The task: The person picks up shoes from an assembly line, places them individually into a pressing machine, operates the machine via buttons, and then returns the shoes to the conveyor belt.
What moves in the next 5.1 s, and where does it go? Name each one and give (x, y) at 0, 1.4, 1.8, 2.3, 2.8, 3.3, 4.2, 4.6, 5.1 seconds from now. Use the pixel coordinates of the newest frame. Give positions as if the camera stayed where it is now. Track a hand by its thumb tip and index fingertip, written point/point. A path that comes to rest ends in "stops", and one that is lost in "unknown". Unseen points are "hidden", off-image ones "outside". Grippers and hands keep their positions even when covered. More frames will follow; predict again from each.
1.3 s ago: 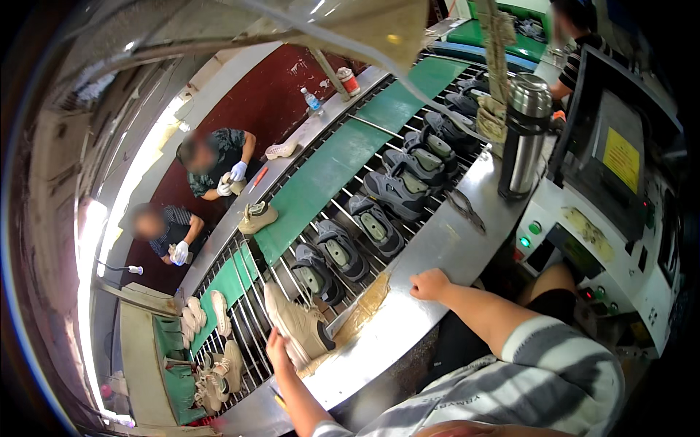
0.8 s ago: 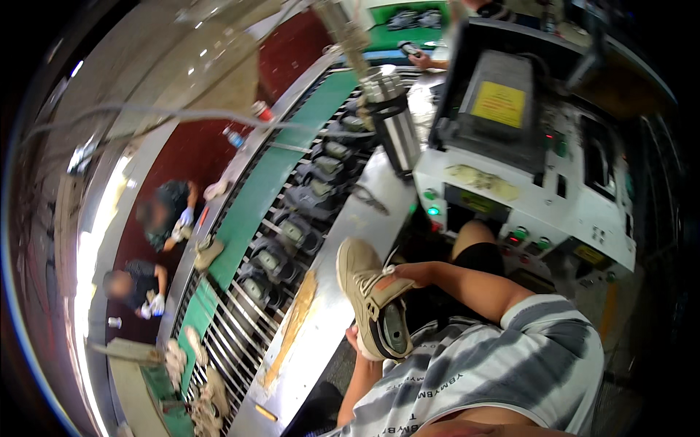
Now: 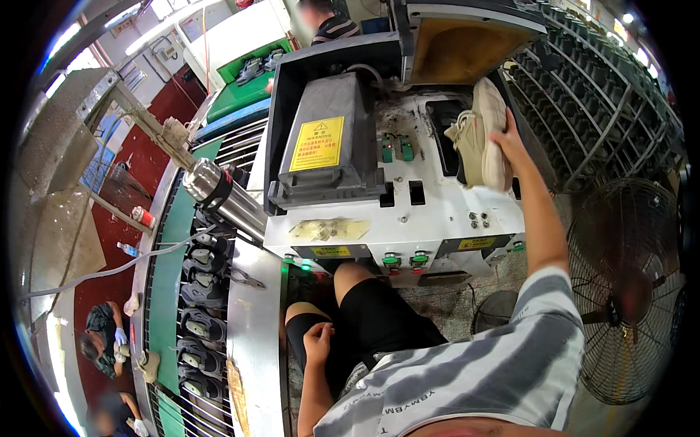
beige lace-up sneaker: (482, 134) (458, 125) stops
beige lace-up sneaker: hidden (332, 139) (332, 139) (332, 139) (333, 137) (330, 125) (207, 421) (197, 412) (191, 420)
left hand: (328, 324)/(331, 324) (333, 324)/(335, 324) (412, 290)/(411, 292) (403, 283)/(400, 282) (325, 287)/(326, 301) (327, 282)/(326, 296) outside/(232, 419) (213, 406)/(208, 415) (304, 370)/(272, 361)
right hand: (490, 134)/(506, 108) (452, 139)/(470, 122) (530, 238)/(525, 241) (449, 286)/(452, 283) (330, 150)/(344, 120) (327, 147)/(361, 122) (288, 360)/(277, 351) (319, 357)/(316, 353) (303, 359)/(307, 357)

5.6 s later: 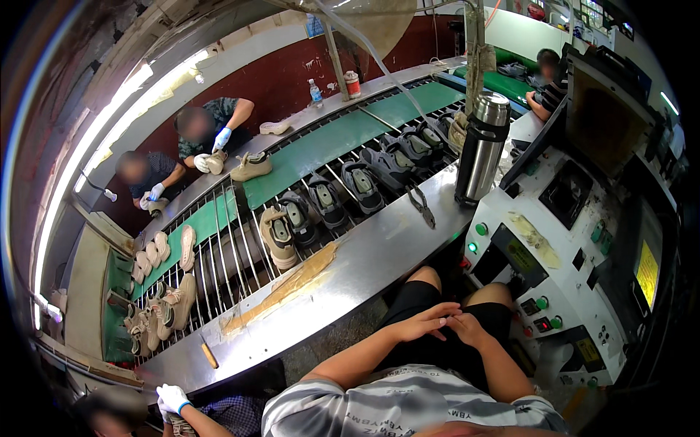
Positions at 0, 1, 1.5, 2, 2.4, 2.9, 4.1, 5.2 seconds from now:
left hand: (445, 320)/(457, 305) (439, 333)/(456, 310) (439, 334)/(456, 312) (434, 336)/(457, 312) (434, 342)/(460, 315) (437, 344)/(465, 318) (455, 358)/(481, 336) (419, 358)/(438, 343)
right hand: (448, 320)/(443, 323) (444, 329)/(443, 329) (441, 336)/(444, 335) (441, 341)/(441, 339) (440, 344)/(441, 341) (446, 346)/(445, 341) (454, 347)/(455, 344) (426, 343)/(423, 342)

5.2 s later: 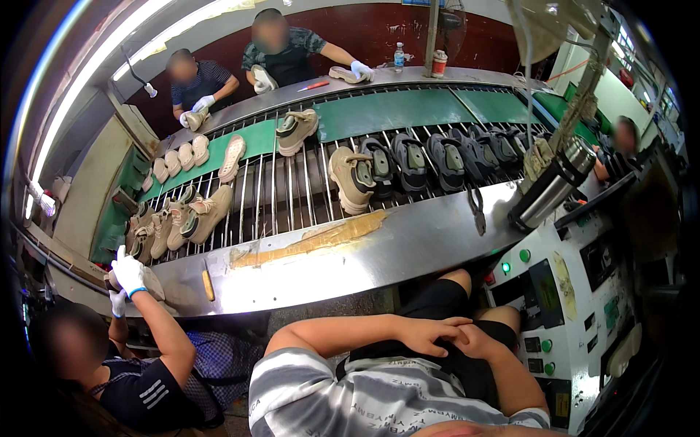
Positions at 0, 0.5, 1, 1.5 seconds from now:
beige lace-up sneaker: (296, 130) (296, 130) (301, 125) (294, 155)
left hand: (445, 350)/(466, 342) (350, 186)/(348, 186) (295, 133)/(278, 129) (277, 166)/(270, 169)
right hand: (449, 338)/(446, 335) (386, 229)/(391, 229) (381, 226)/(386, 227) (375, 226)/(381, 229)

